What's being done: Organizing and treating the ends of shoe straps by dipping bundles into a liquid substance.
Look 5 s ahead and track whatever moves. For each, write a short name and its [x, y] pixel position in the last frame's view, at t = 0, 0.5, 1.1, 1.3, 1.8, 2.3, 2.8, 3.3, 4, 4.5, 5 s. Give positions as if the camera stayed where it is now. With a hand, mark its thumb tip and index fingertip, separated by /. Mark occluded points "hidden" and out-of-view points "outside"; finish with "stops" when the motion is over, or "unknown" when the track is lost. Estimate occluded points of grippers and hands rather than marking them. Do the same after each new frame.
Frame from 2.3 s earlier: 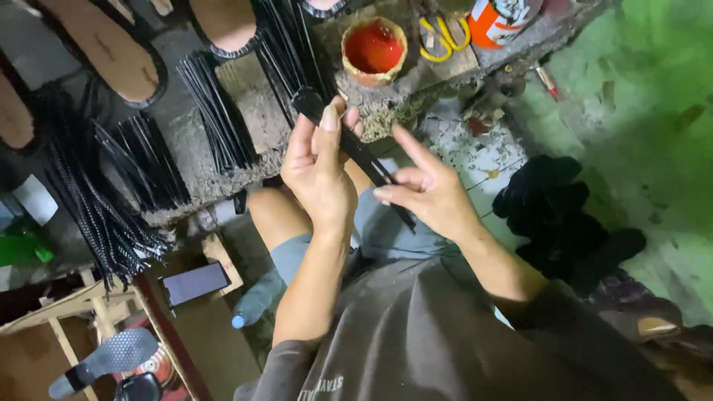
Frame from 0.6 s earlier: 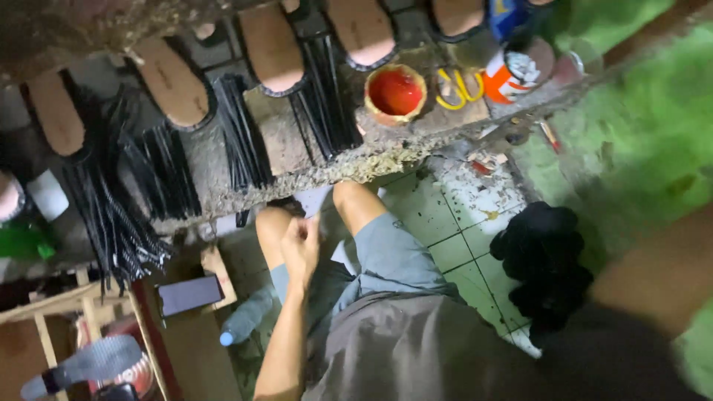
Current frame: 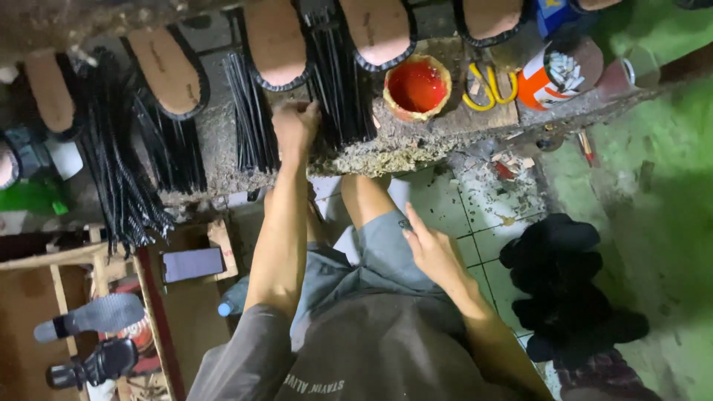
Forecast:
bundle of black straps: hidden [382, 179] [376, 211] [367, 189] [339, 213] [343, 231] [342, 244] [348, 236] [339, 215] [343, 213] [335, 225]
left hand: [319, 106]/[317, 110] [346, 196]/[350, 202] [244, 116]/[240, 117] [287, 146]/[285, 150] [321, 198]/[317, 183] [351, 217]/[355, 209] [352, 222]/[357, 220] [176, 142]/[167, 149] [316, 227]/[312, 221] [331, 244]/[327, 238] [342, 216]/[340, 200]
right hand: [409, 237]/[408, 204] [377, 194]/[396, 154] [370, 213]/[385, 178] [359, 195]/[381, 159] [336, 219]/[358, 168] [331, 201]/[350, 146] [340, 206]/[354, 160] [344, 214]/[366, 168] [341, 189]/[365, 151] [346, 187]/[365, 149] [335, 193]/[356, 151]

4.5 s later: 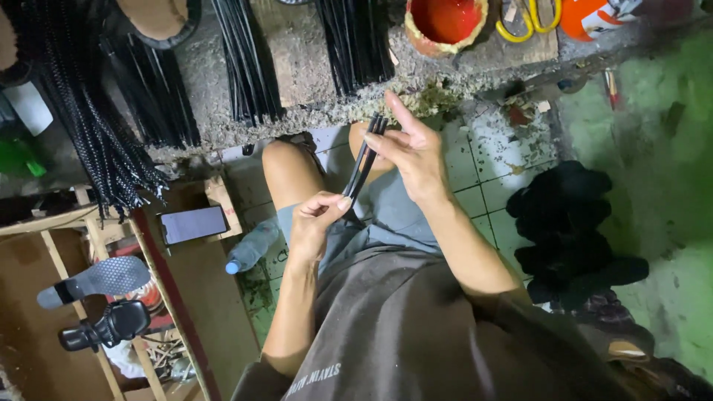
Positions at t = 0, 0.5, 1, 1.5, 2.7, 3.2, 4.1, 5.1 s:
bundle of black straps: [362, 169] [357, 185] [365, 201] [358, 194] [348, 217] [345, 214] [326, 171] [328, 185]
left hand: [347, 204]/[343, 197] [364, 174]/[360, 156] [380, 181]/[384, 179] [367, 170]/[375, 171] [366, 184]/[367, 166] [363, 186]/[365, 164] [294, 131]/[290, 121] [338, 184]/[329, 157]
right hand: [367, 140]/[389, 94] [358, 148]/[380, 97] [367, 159]/[387, 105] [404, 85]/[416, 23] [389, 142]/[365, 149] [382, 154]/[357, 163] [351, 211]/[361, 147] [366, 196]/[348, 138]

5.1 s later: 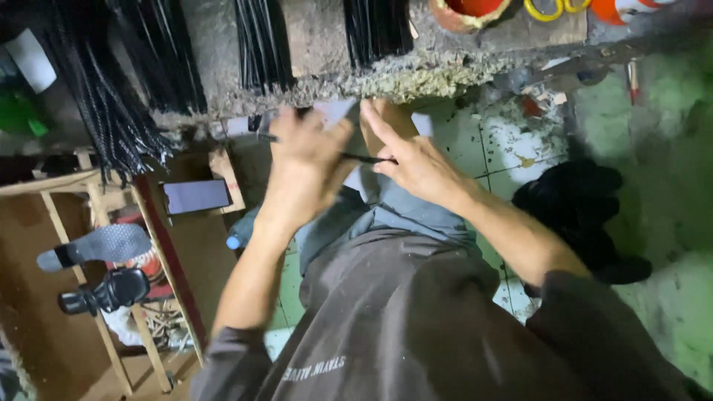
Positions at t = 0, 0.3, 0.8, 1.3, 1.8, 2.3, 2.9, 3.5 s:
bundle of black straps: [340, 155] [361, 162] [371, 168] [369, 164] [374, 165] [376, 163] [361, 194] [355, 193]
left hand: [350, 155]/[344, 125] [373, 168]/[373, 165] [381, 169]/[381, 164] [373, 161]/[379, 156] [380, 156]/[388, 165] [380, 167]/[382, 157] [378, 161]/[379, 143] [374, 163]/[376, 146]
right hand: [378, 170]/[365, 106] [384, 146]/[387, 90] [377, 123]/[410, 67] [379, 116]/[416, 60] [377, 123]/[406, 67] [374, 130]/[399, 74] [388, 136]/[374, 129] [408, 116]/[381, 123]

